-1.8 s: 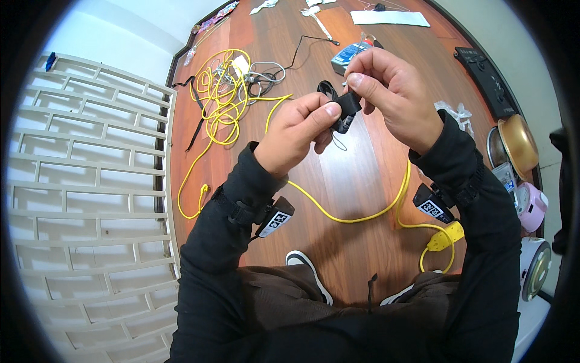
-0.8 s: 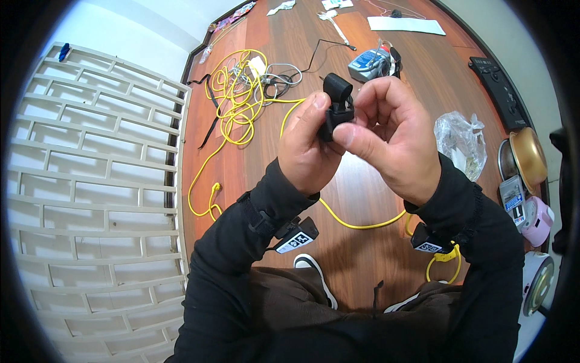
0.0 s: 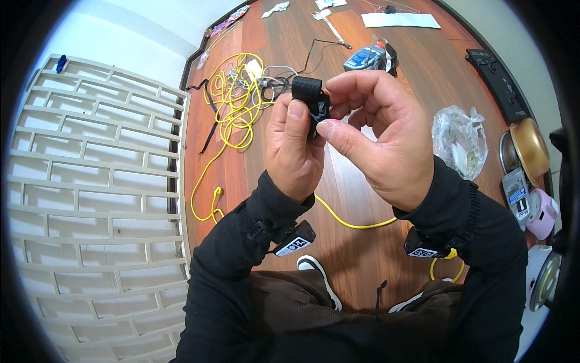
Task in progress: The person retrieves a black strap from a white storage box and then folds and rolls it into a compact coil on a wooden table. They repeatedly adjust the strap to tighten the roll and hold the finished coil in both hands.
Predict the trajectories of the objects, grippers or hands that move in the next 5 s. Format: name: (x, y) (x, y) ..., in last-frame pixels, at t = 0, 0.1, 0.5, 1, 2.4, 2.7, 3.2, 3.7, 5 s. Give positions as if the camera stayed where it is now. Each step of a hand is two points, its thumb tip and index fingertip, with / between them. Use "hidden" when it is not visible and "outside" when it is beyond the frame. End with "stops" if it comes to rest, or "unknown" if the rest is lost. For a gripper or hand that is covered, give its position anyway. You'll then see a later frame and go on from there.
small black strap bundle with cord loops: (311, 102) (309, 102) (304, 99) (300, 99) (294, 123) (299, 121) (312, 116) (299, 120) (323, 108)
left hand: (281, 105)/(311, 81) (282, 104)/(311, 79) (288, 104)/(306, 89) (266, 112)/(302, 85) (283, 127)/(315, 111) (289, 130)/(323, 110) (288, 124)/(330, 97) (263, 114)/(314, 97) (290, 99)/(333, 99)
right hand: (326, 130)/(328, 87) (326, 128)/(328, 86) (318, 126)/(319, 90) (318, 130)/(318, 86) (322, 149)/(310, 119) (322, 149)/(313, 120) (323, 151)/(320, 112) (317, 151)/(313, 119) (321, 140)/(323, 80)

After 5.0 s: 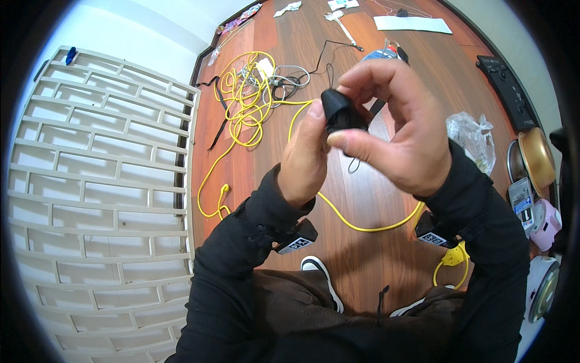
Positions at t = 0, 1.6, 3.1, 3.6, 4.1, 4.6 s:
small black strap bundle with cord loops: (343, 112) (357, 117) (364, 126) (383, 125) (372, 118) (371, 121)
left hand: (310, 101)/(351, 102) (336, 117)/(346, 100) (320, 102)/(321, 110) (346, 120)/(347, 108) (355, 131)/(351, 116) (361, 131)/(349, 128)
right hand: (339, 143)/(345, 84) (370, 143)/(367, 125) (371, 128)/(353, 107) (383, 101)/(365, 94) (376, 90)/(362, 91) (377, 96)/(363, 101)

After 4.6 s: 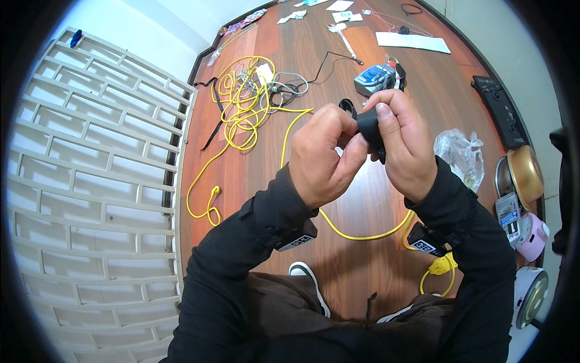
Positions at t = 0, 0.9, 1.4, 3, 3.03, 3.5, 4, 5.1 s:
small black strap bundle with cord loops: (371, 130) (377, 176) (381, 179) (368, 191) (372, 194) (534, 255) hidden hidden
left hand: (360, 139)/(350, 136) (364, 170)/(359, 157) (354, 175)/(355, 164) (356, 187)/(345, 186) (360, 189)/(349, 188) (377, 204)/(368, 201) (390, 197)/(384, 200) (357, 184)/(352, 187)
right hand: (378, 107)/(364, 111) (396, 175)/(389, 158) (397, 168)/(391, 163) (374, 207)/(379, 194) (379, 208)/(384, 197) (533, 251)/(531, 249) unknown

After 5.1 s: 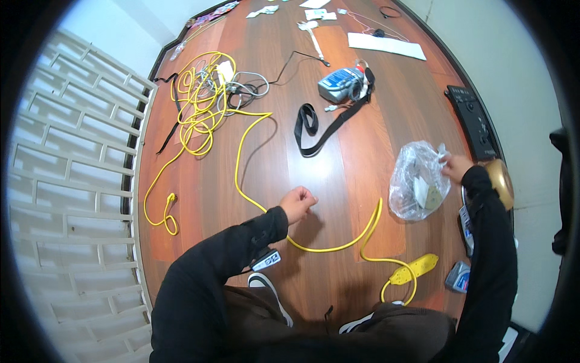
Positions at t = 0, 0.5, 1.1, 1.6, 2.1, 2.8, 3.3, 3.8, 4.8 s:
long wide black strap with buckle: (329, 132) (323, 135) (353, 166) (351, 137) (375, 163) (335, 175) (333, 177) (331, 178) (328, 162)
left hand: (315, 197)/(310, 201) (311, 160)/(309, 153) (340, 192)/(338, 177) (301, 169)/(299, 169) (339, 208)/(344, 199) (341, 177)/(344, 159) (333, 164)/(331, 158) (331, 159)/(318, 144) (317, 142)/(319, 143)
right hand: (442, 171)/(443, 162) (412, 152)/(412, 143) (378, 155)/(374, 145) (422, 161)/(433, 131) (416, 113)/(404, 101) (354, 181)/(347, 147) (353, 179)/(337, 138) (337, 167)/(330, 157) (329, 173)/(325, 160)

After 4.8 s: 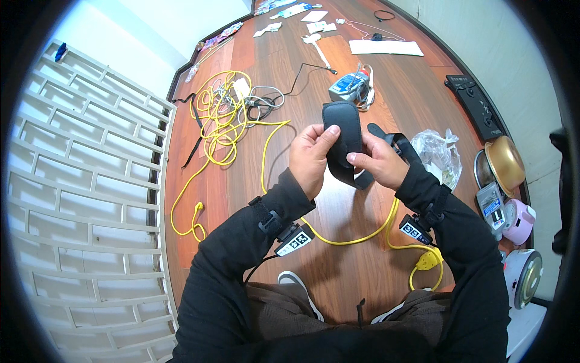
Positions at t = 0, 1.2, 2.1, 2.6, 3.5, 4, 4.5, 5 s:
long wide black strap with buckle: (344, 141) (345, 140) (343, 159) (334, 148) (355, 148) (347, 167) (349, 169) (355, 171)
left hand: (334, 127)/(335, 129) (344, 137)/(351, 130) (330, 133)/(338, 116) (319, 125)/(319, 113) (345, 144)/(327, 100) (338, 142)/(343, 126) (334, 145)/(340, 131) (342, 147)/(347, 131)
right hand: (347, 153)/(342, 145) (356, 141)/(348, 149) (347, 159)/(339, 160) (351, 166)/(345, 166) (359, 127)/(350, 134) (359, 127)/(344, 134) (349, 140)/(344, 143) (350, 147)/(351, 143)

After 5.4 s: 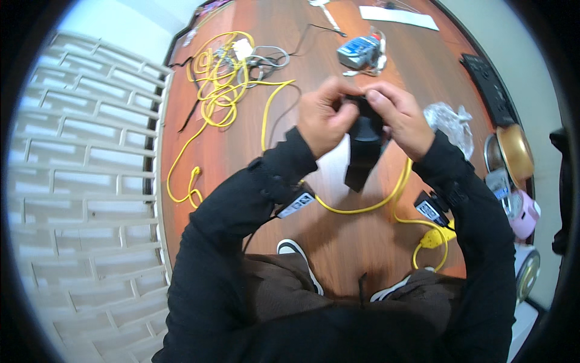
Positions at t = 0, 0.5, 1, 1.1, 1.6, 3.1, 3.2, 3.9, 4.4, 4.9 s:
long wide black strap with buckle: (364, 134) (371, 131) (375, 126) (375, 128) (373, 135) (372, 111) (372, 111) (370, 94) (396, 19) (396, 48)
left hand: (351, 102)/(358, 93) (368, 103)/(366, 95) (370, 106)/(369, 90) (371, 107)/(368, 93) (368, 112)/(373, 95) (372, 105)/(367, 93) (372, 106)/(367, 93) (361, 82)/(363, 74) outside outside/(382, 0)
right hand: (371, 97)/(360, 99) (373, 109)/(368, 93) (382, 99)/(373, 93) (381, 101)/(371, 96) (381, 98)/(370, 93) (364, 131)/(373, 79) (365, 130)/(373, 78) (371, 83)/(372, 70) outside (400, 6)/(387, 6)

